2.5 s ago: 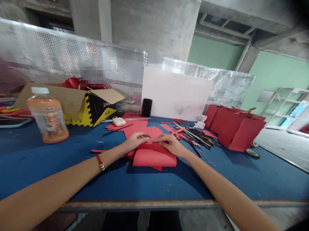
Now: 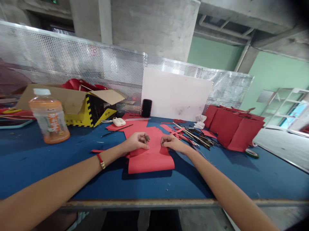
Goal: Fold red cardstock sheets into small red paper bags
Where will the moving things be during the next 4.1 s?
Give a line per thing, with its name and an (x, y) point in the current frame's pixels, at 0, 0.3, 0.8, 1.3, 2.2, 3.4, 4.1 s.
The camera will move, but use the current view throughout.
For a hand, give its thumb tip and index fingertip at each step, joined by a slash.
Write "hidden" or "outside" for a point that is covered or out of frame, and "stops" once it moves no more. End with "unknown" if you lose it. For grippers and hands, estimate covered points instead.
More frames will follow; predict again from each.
red cardstock sheet: (151, 159) (152, 158) (152, 158) (149, 167) (147, 166) (150, 162) (151, 162)
left hand: (150, 148)/(148, 142) (150, 148)/(148, 142) (149, 145)/(147, 140) (153, 151)/(151, 147) (150, 150)/(152, 145) (149, 147)/(150, 143) (149, 147)/(150, 143)
right hand: (163, 146)/(163, 147) (164, 146)/(166, 147) (163, 138)/(164, 141) (153, 152)/(157, 155) (153, 149)/(155, 151) (155, 144)/(157, 147) (156, 144)/(158, 146)

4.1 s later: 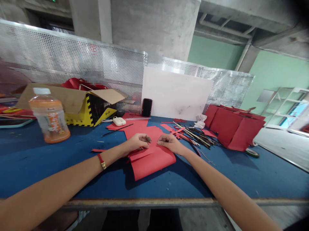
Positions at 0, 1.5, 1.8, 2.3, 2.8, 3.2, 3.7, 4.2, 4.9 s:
red cardstock sheet: (152, 161) (155, 158) (156, 157) (156, 157) (158, 156) (160, 155) (160, 154) stops
right hand: (156, 143)/(158, 146) (161, 140)/(162, 142) (161, 139)/(163, 141) (163, 139)/(164, 140) (164, 138)/(166, 139) (165, 137)/(167, 138) (166, 136)/(168, 138) stops

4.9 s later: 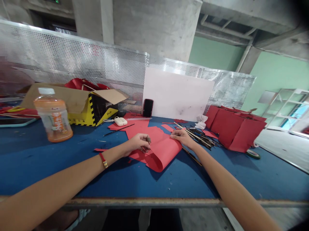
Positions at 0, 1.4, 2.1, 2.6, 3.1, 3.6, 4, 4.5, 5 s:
red cardstock sheet: (163, 153) (161, 152) (155, 158) (165, 144) (158, 141) (154, 148) (155, 141) (151, 134) (155, 137)
left hand: (150, 147)/(149, 144) (154, 145)/(152, 142) (150, 148)/(150, 145) (149, 149)/(148, 144) (154, 139)/(150, 140) (154, 142)/(151, 148) (150, 134)/(150, 138) (146, 125)/(145, 128) (147, 133)/(144, 123)
right hand: (169, 136)/(171, 138) (166, 136)/(167, 139) (159, 141)/(161, 144) (175, 128)/(175, 132) (170, 129)/(170, 133) (156, 139)/(155, 141) (169, 133)/(168, 135) (170, 128)/(167, 131) (166, 135)/(164, 135)

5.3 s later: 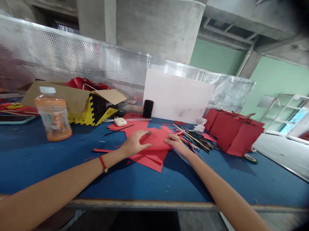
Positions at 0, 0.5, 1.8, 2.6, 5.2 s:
left hand: (151, 144)/(150, 133) (151, 146)/(151, 137) (150, 143)/(152, 140) (150, 143)/(151, 140) (149, 135)/(149, 136)
right hand: (163, 140)/(163, 140) (161, 144)/(162, 145) (161, 148)/(163, 149) (161, 148)/(173, 148) (163, 147)/(167, 146)

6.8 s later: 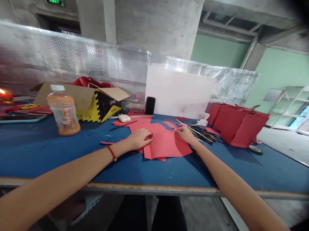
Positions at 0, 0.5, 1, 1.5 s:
left hand: (152, 140)/(155, 137) (158, 151)/(161, 139) (152, 138)/(150, 129) (160, 149)/(163, 143)

